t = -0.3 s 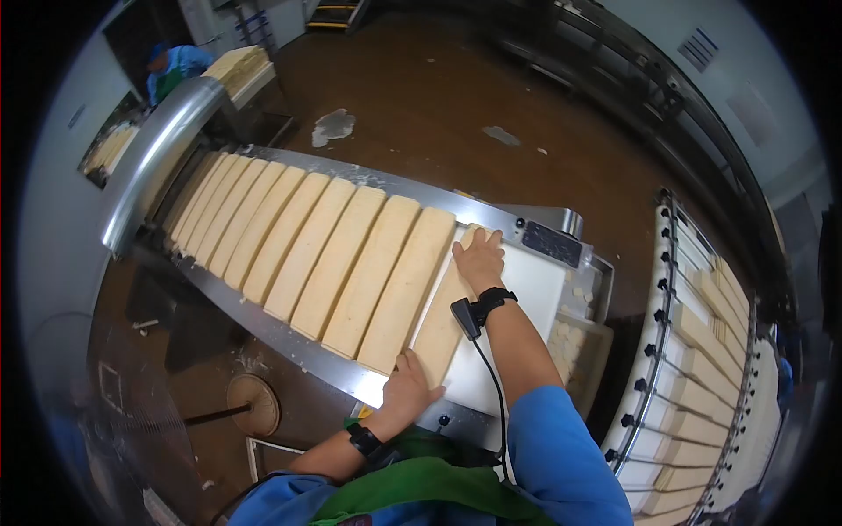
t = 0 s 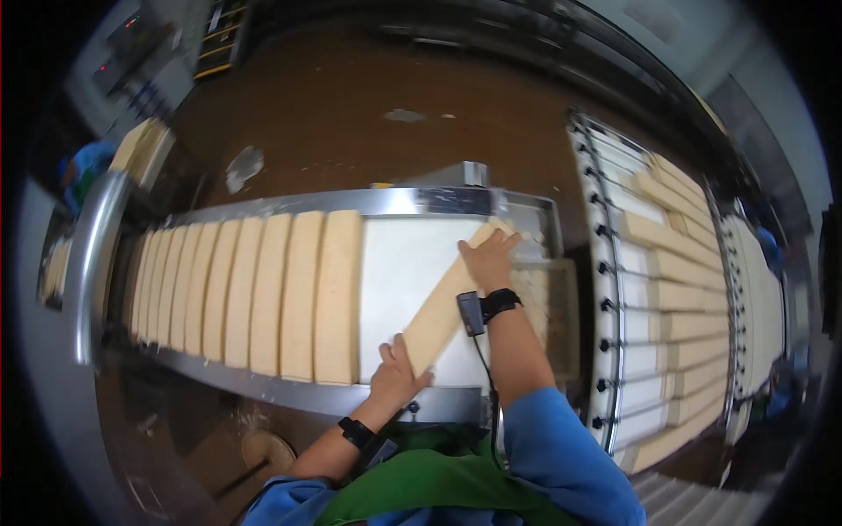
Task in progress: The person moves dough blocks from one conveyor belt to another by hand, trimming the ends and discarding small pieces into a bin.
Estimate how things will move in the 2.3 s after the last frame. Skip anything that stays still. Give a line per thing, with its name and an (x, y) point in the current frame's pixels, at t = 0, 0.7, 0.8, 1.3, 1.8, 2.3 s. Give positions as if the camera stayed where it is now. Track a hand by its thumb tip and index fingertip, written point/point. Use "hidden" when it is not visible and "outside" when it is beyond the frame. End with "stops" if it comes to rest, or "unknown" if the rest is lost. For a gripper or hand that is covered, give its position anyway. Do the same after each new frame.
long pale dough block: (445, 306) (641, 439) (645, 436) (676, 418) stops
left hand: (429, 377)/(397, 338) (605, 475)/(627, 454) (617, 464)/(637, 445) (601, 417)/(622, 395) (387, 379)/(354, 362) (364, 378)/(321, 358)
right hand: (467, 247)/(503, 235) (664, 418)/(667, 422) (669, 415)/(675, 415) (622, 446)/(624, 438) (604, 396)/(603, 387) (345, 249)/(357, 219)

